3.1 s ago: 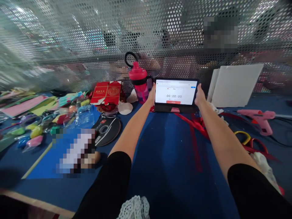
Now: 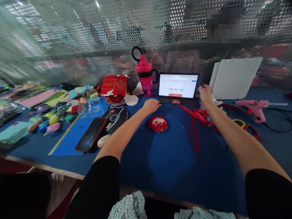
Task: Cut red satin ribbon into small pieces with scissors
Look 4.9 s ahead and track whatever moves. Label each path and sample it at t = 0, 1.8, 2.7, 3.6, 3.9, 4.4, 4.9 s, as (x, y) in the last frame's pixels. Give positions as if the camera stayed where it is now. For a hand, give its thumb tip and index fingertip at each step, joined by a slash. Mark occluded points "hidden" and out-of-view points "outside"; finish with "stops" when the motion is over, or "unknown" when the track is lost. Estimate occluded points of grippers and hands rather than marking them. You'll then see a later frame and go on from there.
round white dish with red ribbon trim: (158, 124) (158, 124) (158, 124) (165, 127) (174, 145) (173, 141) (172, 142)
pile of small red ribbon pieces: (158, 127) (158, 127) (158, 127) (165, 129) (174, 147) stops
right hand: (196, 89)/(198, 86) (189, 97)/(190, 96) (173, 100)/(174, 98) (181, 130)/(179, 127) (184, 134)/(180, 133) (181, 139)/(176, 134) (185, 130)/(178, 133)

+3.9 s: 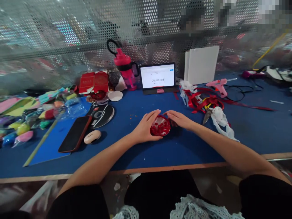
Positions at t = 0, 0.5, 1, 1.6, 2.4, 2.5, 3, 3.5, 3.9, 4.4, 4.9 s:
round white dish with red ribbon trim: (160, 127) (159, 123) (156, 122) (150, 120) (155, 117) (155, 116) (156, 114) (157, 112) (158, 118) (158, 122) (158, 122)
pile of small red ribbon pieces: (160, 128) (159, 126) (158, 125) (156, 134) stops
left hand: (162, 137)/(162, 111) (161, 137)/(156, 108) (160, 136)/(161, 104) (153, 134)/(159, 107) (159, 131)/(151, 108) (159, 130)/(151, 107) (157, 126)/(147, 104) (151, 120)/(144, 105) (149, 120)/(148, 110) (150, 122)/(151, 112) (157, 133)/(155, 110)
right hand: (167, 114)/(164, 116) (164, 119)/(161, 117) (167, 111)/(162, 116) (168, 110)/(165, 116) (164, 118)/(163, 113) (164, 117)/(163, 112) (164, 118)/(163, 111) (163, 119)/(165, 116) (167, 117)/(167, 114) (168, 118)/(167, 117) (168, 120)/(164, 114)

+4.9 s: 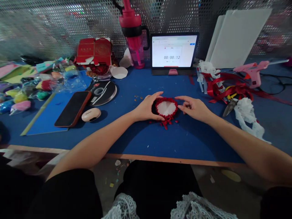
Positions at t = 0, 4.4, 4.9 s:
left hand: (164, 120)/(164, 93) (157, 123)/(154, 118) (158, 121)/(154, 118)

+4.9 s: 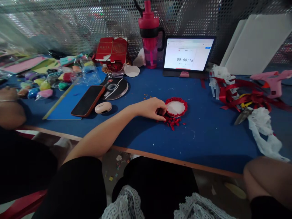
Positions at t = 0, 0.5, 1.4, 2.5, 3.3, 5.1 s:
small folded red ribbon petal: hidden hidden (177, 115) (179, 115) (180, 114) (174, 105)
pink hot glue gun: (273, 81) (273, 81) (273, 81) (273, 81) (273, 81) (280, 75)
left hand: (165, 121)/(162, 117) (163, 119)/(162, 118) (177, 118)/(176, 112) (176, 118)/(176, 118) (180, 119)/(180, 114) (173, 106)/(173, 107)

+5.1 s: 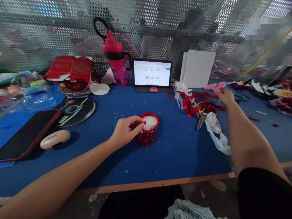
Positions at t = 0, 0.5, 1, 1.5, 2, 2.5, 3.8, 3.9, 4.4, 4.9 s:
round white dish with red ribbon trim: (149, 122) (149, 122) (149, 122) (149, 122) (149, 122) (149, 122) (136, 123) (132, 118) (123, 115) (123, 115)
small folded red ribbon petal: (145, 123) (147, 124) (144, 122) (144, 123) (137, 116) hidden hidden hidden hidden hidden
pink hot glue gun: (217, 88) outside (173, 103) (171, 105) stops
left hand: (144, 125)/(144, 125) (146, 126)/(146, 126) (144, 124)/(143, 124) (144, 125)/(143, 125) (138, 117)/(137, 118) (140, 132)/(138, 132) (136, 115)/(139, 107) (130, 111)/(133, 103) (124, 107)/(125, 104) (124, 107)/(126, 106)
right hand: (219, 85)/(217, 87) (272, 77)/(265, 80) (174, 112)/(174, 107) (172, 113)/(174, 107) (183, 111)/(188, 105) (183, 115)/(183, 114) (178, 123)/(177, 124) (188, 117)/(188, 117) (213, 105)/(214, 105) (215, 104)/(215, 103)

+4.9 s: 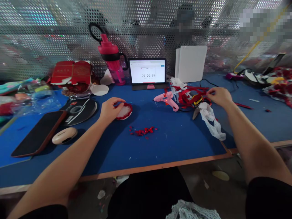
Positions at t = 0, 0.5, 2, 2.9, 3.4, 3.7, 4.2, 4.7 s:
short red satin ribbon strip: (205, 96) (181, 110) (156, 129) (155, 138) (155, 135) (155, 136) (157, 141) (159, 142)
left hand: (123, 104)/(125, 102) (140, 113)/(142, 107) (152, 134)/(149, 140) (153, 142)/(145, 147) (154, 136)/(148, 140) (157, 139)/(152, 143) (157, 141)/(149, 146) (157, 141)/(150, 147)
right hand: (208, 95)/(208, 94) (191, 106)/(193, 103) (157, 130)/(156, 126) (156, 137)/(160, 145) (157, 135)/(159, 141) (155, 138)/(161, 145) (159, 139)/(165, 147) (160, 141)/(167, 147)

